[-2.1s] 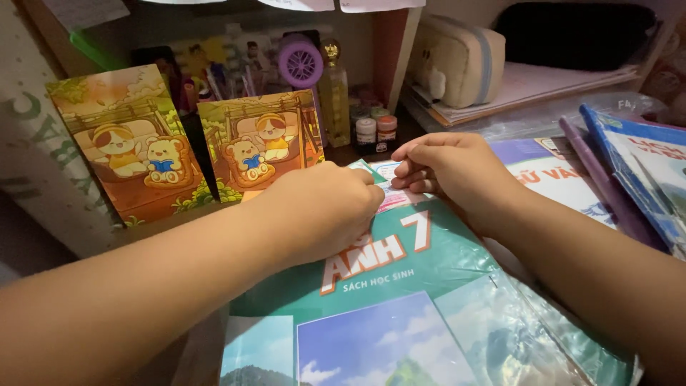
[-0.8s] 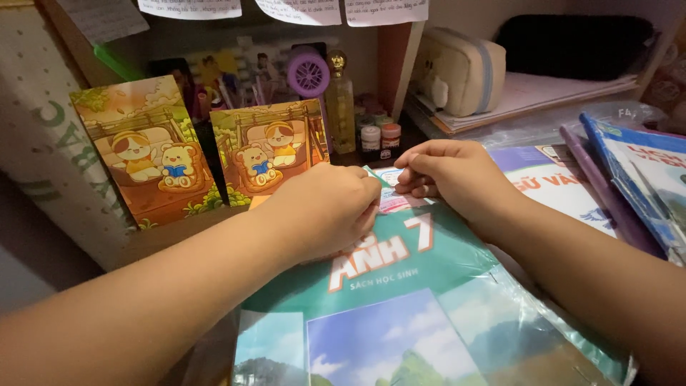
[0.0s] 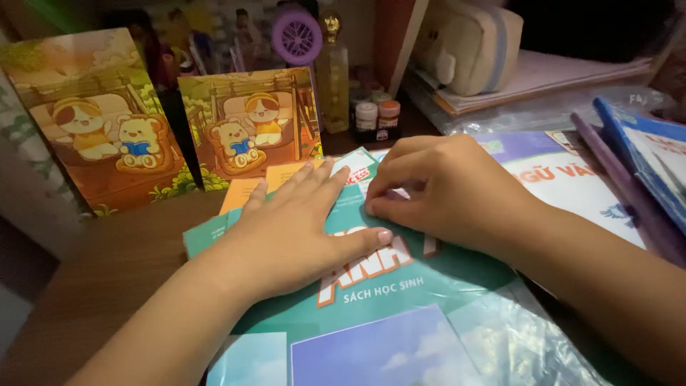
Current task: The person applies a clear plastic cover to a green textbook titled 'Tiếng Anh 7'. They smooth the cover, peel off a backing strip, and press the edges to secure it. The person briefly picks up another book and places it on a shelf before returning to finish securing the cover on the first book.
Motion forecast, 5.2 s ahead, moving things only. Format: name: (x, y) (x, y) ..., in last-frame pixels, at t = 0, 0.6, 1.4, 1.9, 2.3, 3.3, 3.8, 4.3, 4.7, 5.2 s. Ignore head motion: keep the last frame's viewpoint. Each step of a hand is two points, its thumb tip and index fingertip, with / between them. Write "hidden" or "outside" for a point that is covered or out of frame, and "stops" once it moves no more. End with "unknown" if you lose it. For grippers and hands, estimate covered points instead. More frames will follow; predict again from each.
white paper name label: hidden hidden hidden (361, 190) (371, 187) (388, 171) (400, 185) (385, 175) stops
left hand: (381, 241)/(342, 176) (381, 242)/(343, 175) (377, 245)/(345, 176) (376, 245)/(343, 180) (381, 240)/(339, 175) (382, 241)/(366, 188) (380, 241)/(371, 187) (378, 241)/(370, 183) (382, 244)/(383, 197) (383, 245)/(384, 201)
right hand: (379, 213)/(375, 206) (374, 208)/(381, 202) (378, 212)/(392, 212) (370, 198)/(381, 199) (382, 188)/(383, 196) (400, 158)/(392, 163) (394, 176)/(396, 158) (392, 196)/(407, 191) (396, 177)/(401, 187) (394, 172)/(401, 186)

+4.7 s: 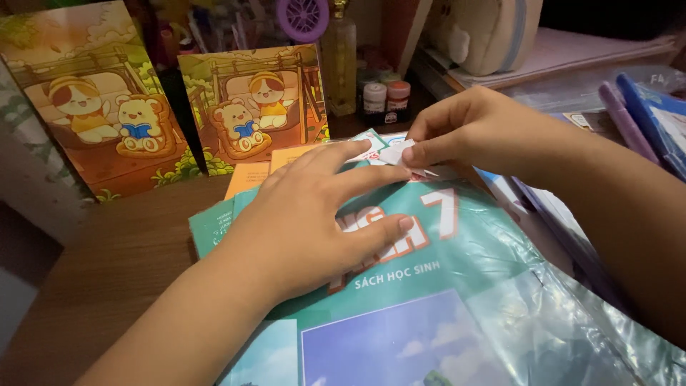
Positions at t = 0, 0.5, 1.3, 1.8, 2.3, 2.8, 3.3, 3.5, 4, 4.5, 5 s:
white paper name label: (399, 155) (401, 157) (401, 162) (400, 179) (421, 166) (416, 169) (405, 166) (408, 175) (411, 173) (414, 174) (417, 173)
left hand: (403, 229)/(402, 180) (403, 230)/(402, 185) (370, 195)/(356, 167) (368, 199)/(355, 182) (365, 200)/(356, 179) (368, 202)/(356, 175) (368, 201)/(356, 173) (369, 200)/(358, 177) (370, 199)/(357, 172) (371, 200)/(355, 177) (371, 200)/(354, 177)
right hand: (413, 160)/(418, 170) (411, 154)/(417, 169) (401, 155)/(397, 160) (387, 170)/(379, 167) (379, 177)/(384, 171) (383, 176)/(379, 171) (378, 158)/(385, 158) (373, 176)/(382, 163) (379, 163)/(385, 160) (382, 164)/(389, 145) (369, 168)/(379, 148)

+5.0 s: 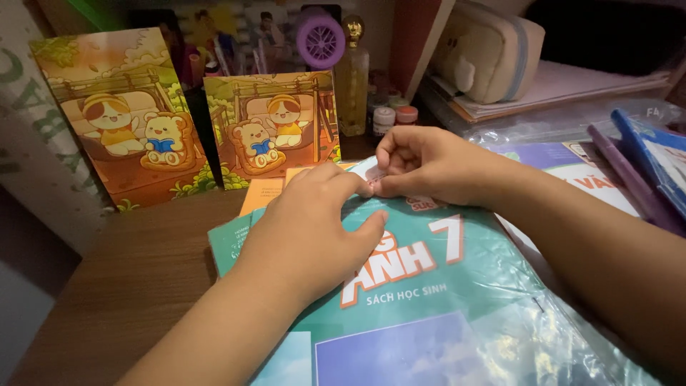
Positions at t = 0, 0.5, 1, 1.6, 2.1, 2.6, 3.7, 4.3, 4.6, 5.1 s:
white paper name label: (422, 197) (415, 191) (421, 196) (424, 199) (429, 191) (432, 192) (426, 190) (439, 184) stops
left hand: (379, 221)/(363, 199) (378, 221)/(364, 198) (379, 222)/(368, 199) (378, 222)/(378, 193) (378, 222)/(372, 198) (377, 222)/(372, 199) (407, 244)/(395, 196) (406, 245)/(395, 195) (404, 245)/(411, 191) (407, 247)/(408, 202)
right hand: (377, 190)/(387, 172) (399, 174)/(393, 155) (391, 185)/(378, 154) (385, 190)/(366, 146) (418, 180)/(395, 127) (420, 113)/(384, 153) (423, 181)/(431, 202) (443, 166)/(459, 180) (446, 152)/(457, 183) (444, 181)/(452, 191)

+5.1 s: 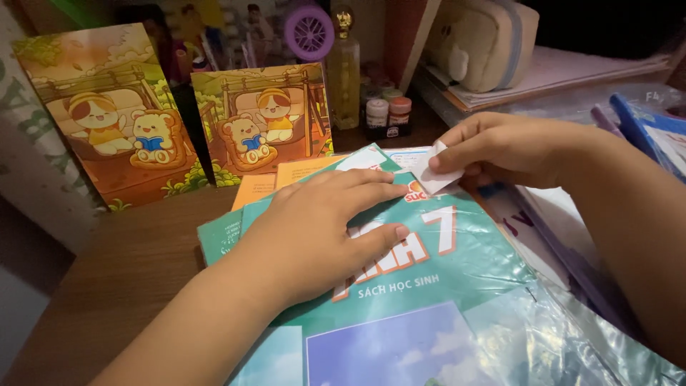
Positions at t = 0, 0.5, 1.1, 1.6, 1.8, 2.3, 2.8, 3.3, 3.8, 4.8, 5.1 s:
white paper name label: (437, 172) (470, 149) (496, 142) (481, 127) (501, 122) (472, 127) (419, 136) (386, 157) (374, 148) (367, 160) (365, 162)
left hand: (403, 237)/(404, 192) (403, 236)/(403, 194) (402, 237)/(402, 196) (404, 235)/(404, 191) (404, 236)/(404, 196) (405, 236)/(403, 196) (388, 152)/(393, 177) (372, 155)/(393, 182) (355, 155)/(378, 186) (341, 151)/(350, 163) (362, 161)/(388, 155)
right hand: (442, 169)/(450, 179) (489, 141)/(488, 154) (524, 132)/(477, 130) (503, 111)/(471, 93) (516, 97)/(501, 73) (530, 61)/(512, 42) (419, 116)/(380, 38) (394, 141)/(335, 102) (381, 153)/(336, 109) (466, 100)/(446, 89) (445, 148)/(430, 152)

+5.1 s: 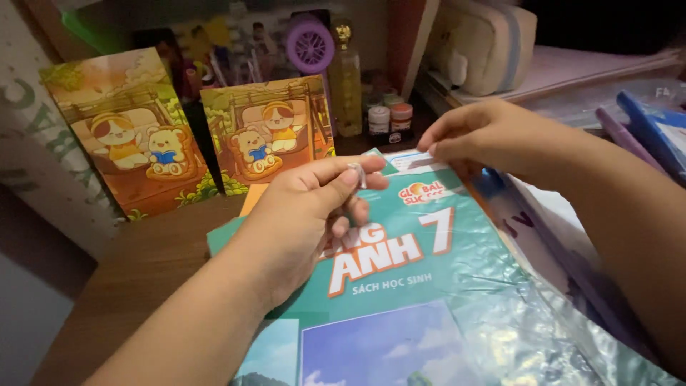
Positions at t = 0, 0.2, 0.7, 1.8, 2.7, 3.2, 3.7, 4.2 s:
white paper name label: (357, 174) hidden hidden hidden hidden (426, 154) stops
green Tiếng Anh 7 textbook: (384, 303) (381, 302) (386, 299) (385, 289) (383, 298) stops
left hand: (353, 172)/(380, 166) (357, 164)/(380, 174) (431, 176)/(407, 179) (447, 185)/(415, 180) (434, 173)/(425, 185) (441, 186)/(429, 184) stops
right hand: (438, 158)/(425, 161) (445, 164)/(425, 169) (455, 194)/(444, 188) (461, 201)/(463, 186) (460, 196)/(445, 186) (461, 205)/(456, 196) stops

